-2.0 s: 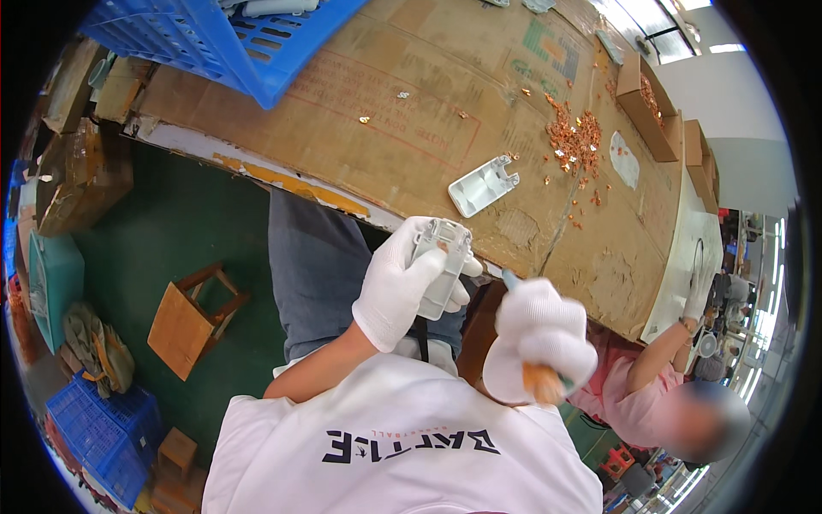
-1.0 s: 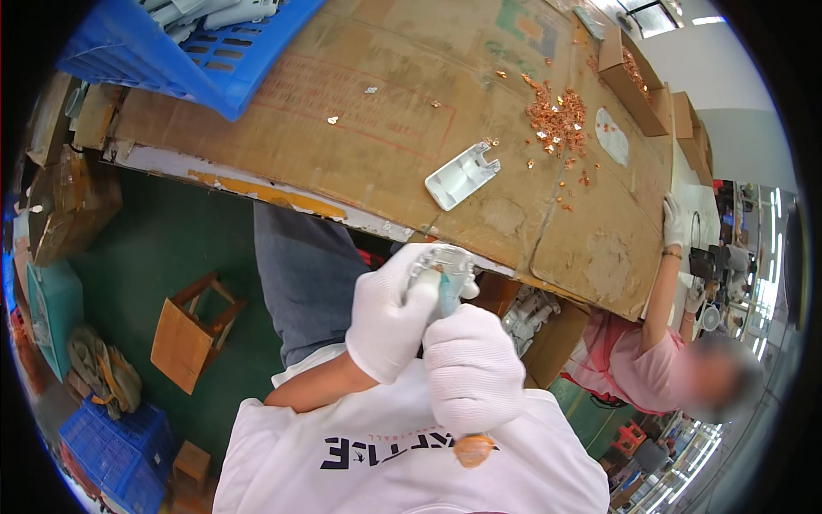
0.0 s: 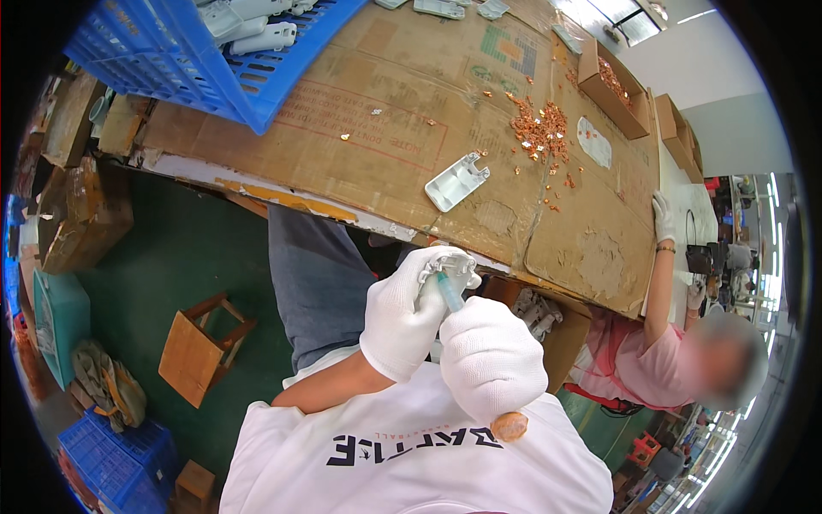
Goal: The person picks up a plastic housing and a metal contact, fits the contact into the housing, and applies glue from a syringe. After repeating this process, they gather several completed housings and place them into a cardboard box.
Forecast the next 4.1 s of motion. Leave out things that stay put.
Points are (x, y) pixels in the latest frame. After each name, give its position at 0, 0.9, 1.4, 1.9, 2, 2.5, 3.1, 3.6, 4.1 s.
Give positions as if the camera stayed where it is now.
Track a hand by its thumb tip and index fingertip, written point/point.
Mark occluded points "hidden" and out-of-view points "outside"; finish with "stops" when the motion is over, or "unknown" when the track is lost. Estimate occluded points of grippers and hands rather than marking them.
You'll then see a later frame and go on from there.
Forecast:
teal pen-like tool: (451, 294) (471, 291) (489, 268) (535, 156) (509, 127) (427, 56) stops
grey plastic housing with copper contact: (450, 270) (457, 262) (459, 237) (475, 139) (436, 89) hidden hidden hidden hidden
left hand: (437, 284)/(450, 253) (441, 269)/(464, 245) (441, 244)/(465, 221) (470, 138)/(481, 125) (441, 99)/(447, 87) outside (295, 5)/(284, 10) (418, 27)/(436, 46) (299, 78)/(267, 51)
right hand: (513, 434)/(472, 387) (543, 418)/(497, 384) (540, 405)/(512, 370) (603, 194)/(557, 215) (528, 142)/(515, 160) outside outside (438, 51)/(445, 28) (635, 177)/(638, 174)

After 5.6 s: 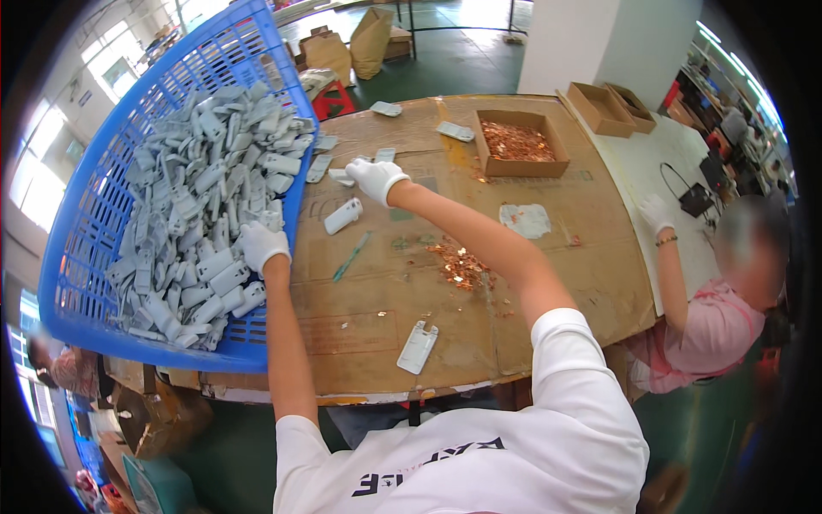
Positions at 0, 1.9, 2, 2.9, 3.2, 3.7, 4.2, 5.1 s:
grey plastic housing: (352, 174) (352, 174) (352, 174) (366, 180) (398, 178) (459, 179) (563, 194) hidden
grey plastic housing: (384, 155) (384, 155) (384, 155) (391, 164) (385, 174) hidden hidden hidden
grey plastic housing: (319, 167) (319, 167) (319, 167) (329, 182) (329, 202) (336, 215) (326, 210) (322, 229)
left hand: (270, 235)/(257, 233) (562, 225)/(559, 196) (547, 218)/(543, 192) (351, 201)/(337, 191) (341, 218)/(316, 215) (334, 227)/(323, 226) (334, 224)/(324, 215) (327, 241)/(316, 227)
right hand: (360, 182)/(355, 177) (568, 274)/(568, 273) (569, 273)/(569, 272) (364, 203)/(366, 185) (361, 211)/(359, 199) (468, 189)/(461, 177) (568, 211)/(575, 200) (332, 251)/(333, 236)

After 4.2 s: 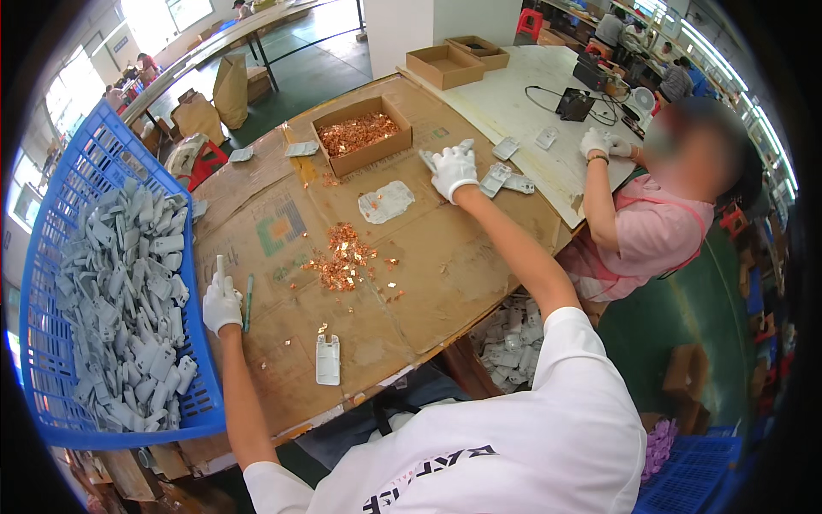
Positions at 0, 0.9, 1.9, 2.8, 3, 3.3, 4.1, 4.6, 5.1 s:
grey plastic housing: (221, 269) (219, 290) hidden hidden hidden hidden hidden hidden hidden
left hand: (229, 279)/(220, 274) (229, 296)/(217, 288) (409, 217)/(399, 215) (189, 362)/(179, 397) (176, 363)/(184, 384) (173, 368)/(178, 386) (178, 384)/(182, 377) (176, 398)/(176, 385) (211, 351)/(213, 332)
right hand: (437, 174)/(440, 161) (235, 304)/(231, 290) (454, 231)/(454, 220) (156, 352)/(140, 324) (147, 367)/(134, 333) (156, 382)/(144, 355) (163, 394)/(152, 367) (183, 392)/(175, 372) (194, 385)/(180, 366)

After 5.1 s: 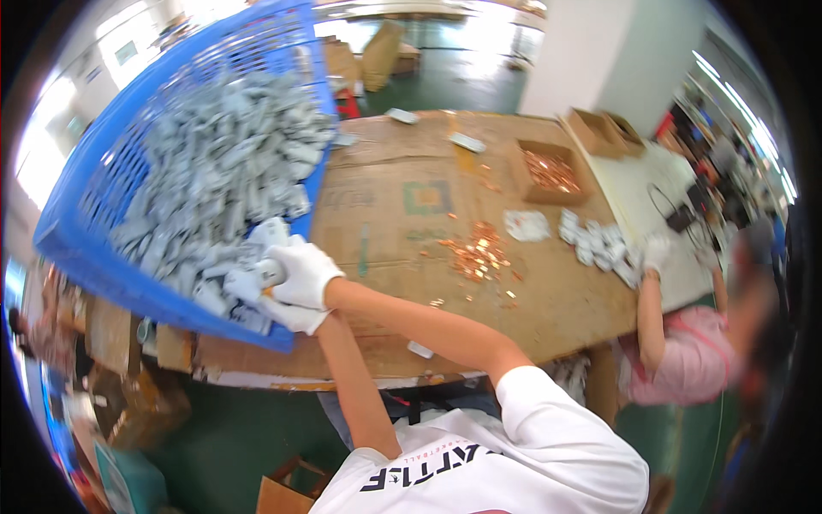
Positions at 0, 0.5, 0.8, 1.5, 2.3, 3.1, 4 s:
bunch of grey plastic housings: (261, 263) (445, 178) (580, 193) (593, 221) (591, 235) stops
white plastic sprue: hidden hidden hidden (579, 199) (600, 204) (588, 185) (375, 315)
left hand: (306, 268)/(315, 252) (463, 207)/(474, 194) (564, 198)/(560, 184) (588, 246)/(581, 222) (366, 299)/(368, 290) (367, 356)/(373, 343) (394, 365)/(382, 337)
right hand: (276, 290)/(270, 264) (458, 224)/(467, 194) (574, 210)/(587, 201) (607, 239)/(611, 210) (608, 216)/(610, 215) (595, 206)/(591, 199) (406, 305)/(395, 302)

